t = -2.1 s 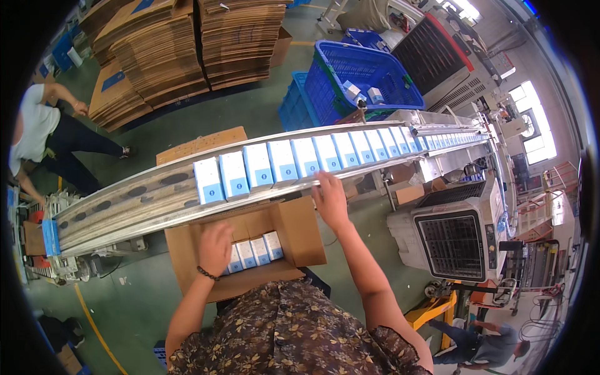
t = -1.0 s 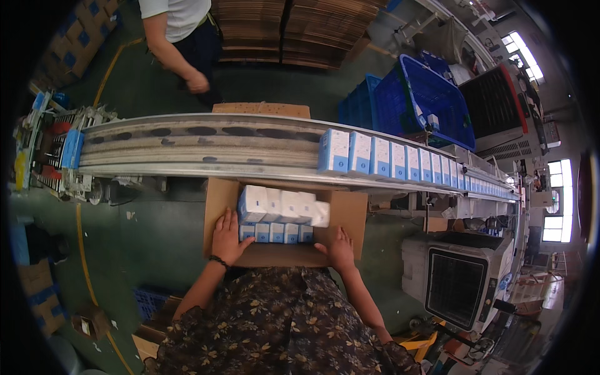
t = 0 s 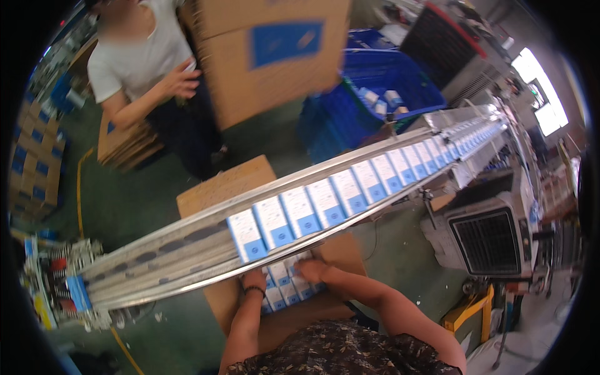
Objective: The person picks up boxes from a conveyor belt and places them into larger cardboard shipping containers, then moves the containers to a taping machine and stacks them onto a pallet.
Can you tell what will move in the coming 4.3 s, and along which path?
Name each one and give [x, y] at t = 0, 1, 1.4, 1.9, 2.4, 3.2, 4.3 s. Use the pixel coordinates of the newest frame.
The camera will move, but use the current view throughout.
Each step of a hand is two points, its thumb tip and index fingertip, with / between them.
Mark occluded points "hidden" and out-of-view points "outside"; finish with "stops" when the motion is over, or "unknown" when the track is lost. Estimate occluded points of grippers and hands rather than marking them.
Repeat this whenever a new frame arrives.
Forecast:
row of five blue-and-white packs: [280, 272] [301, 263] [301, 263] [301, 263] [301, 263] hidden hidden
row of five blue-and-white packs: [300, 212] [268, 220] [316, 292] [306, 287] [311, 283] stops
row of five blue-and-white packs: [399, 167] [399, 167] [399, 167] [399, 167] [353, 199] [319, 279] [323, 258]
left hand: [265, 272]/[255, 262] [232, 244]/[206, 237] [273, 346]/[233, 323] [308, 317]/[291, 319] [297, 224]/[273, 222] [305, 312]/[279, 294] [324, 280]/[323, 264]
right hand: [296, 275]/[297, 268] [312, 214]/[332, 182] [369, 283]/[381, 255] [391, 253]/[391, 244] [372, 182]/[385, 167] [365, 283]/[373, 256] [344, 260]/[343, 241]

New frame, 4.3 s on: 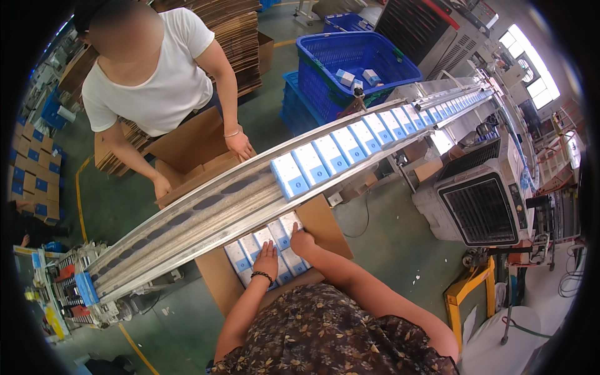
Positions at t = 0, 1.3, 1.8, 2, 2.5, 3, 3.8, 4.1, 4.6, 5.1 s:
brown cardboard shipping box: [272, 253] [272, 253] [272, 253] [272, 253] [272, 253] [272, 253] [272, 253] [309, 229] [317, 218] [306, 221]
row of five blue-and-white packs: [264, 241] [300, 239] [300, 239] [300, 239] [300, 239] [300, 239] hidden hidden hidden hidden
row of five blue-and-white packs: [329, 155] [269, 198] [311, 269] [310, 267] [310, 267] [310, 267] [310, 267] [310, 267] [310, 267] hidden
row of five blue-and-white packs: [401, 120] [401, 120] [401, 120] [401, 120] [336, 156] [301, 225] [292, 226] [286, 243] stops
left hand: [275, 262]/[273, 247] [202, 239]/[160, 223] [277, 297]/[269, 299] [298, 301]/[287, 301] [293, 183]/[274, 186] [273, 259]/[210, 250] [270, 232]/[271, 234] [256, 273]/[253, 274] [293, 268]/[288, 247] [284, 227]/[275, 210]
right hand: [296, 243]/[294, 224] [313, 190]/[329, 144] [363, 232]/[367, 225] [395, 162]/[398, 153] [356, 142]/[369, 129] [382, 194]/[403, 159] [316, 210]/[334, 187] [329, 217]/[337, 196] [357, 223]/[362, 198] [331, 226]/[343, 201]

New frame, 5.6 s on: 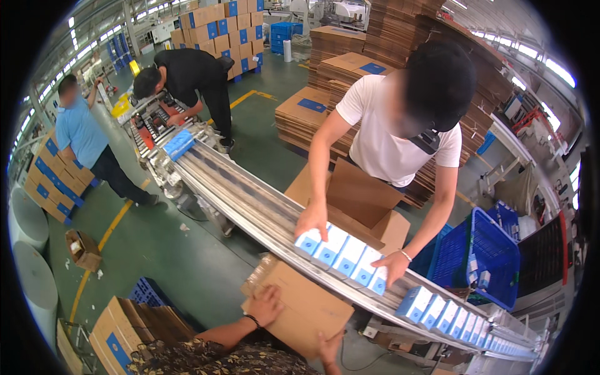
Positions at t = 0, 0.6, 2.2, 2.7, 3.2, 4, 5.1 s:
brown cardboard shipping box: [297, 309] [283, 297] [132, 195] [168, 145] [172, 136] [165, 125] hidden
left hand: [281, 307]/[277, 289] [256, 267]/[247, 266] [106, 184]/[105, 194] [165, 131]/[164, 125] [168, 131]/[172, 121] [142, 205]/[144, 207] [149, 227]/[151, 228]
right hand: [319, 333]/[340, 323] [336, 317]/[329, 313] [161, 170]/[163, 178] [183, 148]/[186, 153] [183, 157]/[191, 153] [161, 195]/[164, 197] [144, 271]/[148, 274]

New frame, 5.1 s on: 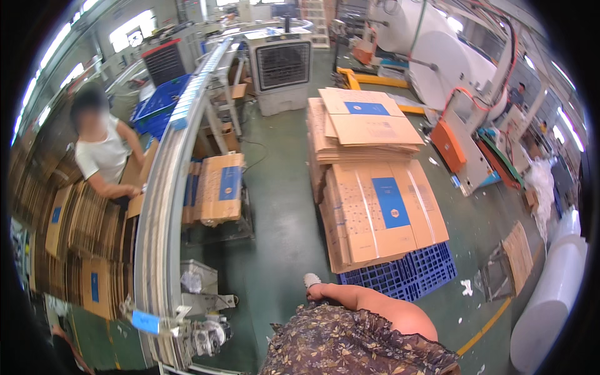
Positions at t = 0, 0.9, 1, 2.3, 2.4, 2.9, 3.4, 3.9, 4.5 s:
brown cardboard shipping box: [367, 116] [367, 116] [367, 116] [367, 116] [367, 116] [367, 116] [367, 116] [367, 116] [350, 120]
left hand: [274, 343]/[276, 344] [275, 265]/[274, 265] [270, 262]/[269, 262] [290, 320]/[290, 316] [282, 329]/[282, 325] outside outside outside [258, 324]/[258, 326]
right hand: [307, 299]/[307, 298] [363, 213]/[367, 204] [369, 216]/[375, 207] [370, 320]/[371, 322] [368, 328]/[367, 328] [355, 344]/[354, 343] [336, 335]/[334, 321] [354, 307]/[352, 299] [331, 158]/[332, 142]

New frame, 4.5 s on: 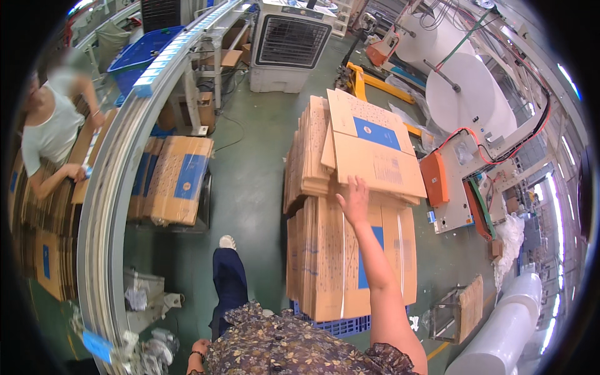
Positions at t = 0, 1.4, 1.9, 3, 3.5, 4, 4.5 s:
brown cardboard shipping box: [375, 148] [185, 95] [172, 112] [188, 110] [183, 113] [179, 134] [176, 126]
left hand: [209, 341]/[209, 341] [174, 110]/[168, 111] [156, 118]/[154, 122] [199, 108]/[193, 99] [182, 114]/[166, 113] [169, 214]/[176, 210] [172, 166]/[161, 176]
right hand: [340, 197]/[351, 179] [208, 53]/[209, 52] [201, 74]/[203, 76] [222, 85]/[217, 92] [193, 95]/[190, 100] [196, 91]/[192, 100] [198, 140]/[194, 146]

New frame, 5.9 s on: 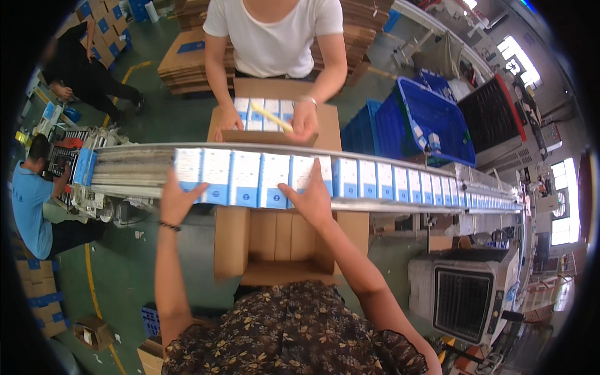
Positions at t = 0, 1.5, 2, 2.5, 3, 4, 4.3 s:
row of five blue-and-white packs: [246, 178] [301, 247] [305, 249] [309, 255] stops
row of five blue-and-white packs: [383, 182] [383, 182] [383, 182] [261, 168] [318, 260] [310, 232] [317, 237]
small yellow stick: [272, 116] [342, 258] [369, 206] [306, 160] [403, 287] [320, 236] [329, 243]
left hand: [206, 187]/[186, 169] [295, 256]/[291, 242] [307, 248]/[303, 245] [227, 170]/[209, 168] [244, 253]/[215, 228] [297, 255]/[305, 235] [306, 245]/[300, 229]
right hand: [284, 189]/[321, 162] [335, 264]/[338, 248] [355, 205]/[356, 194] [299, 165]/[312, 165] [370, 254]/[379, 238] [326, 240]/[321, 232] [331, 249]/[327, 242]

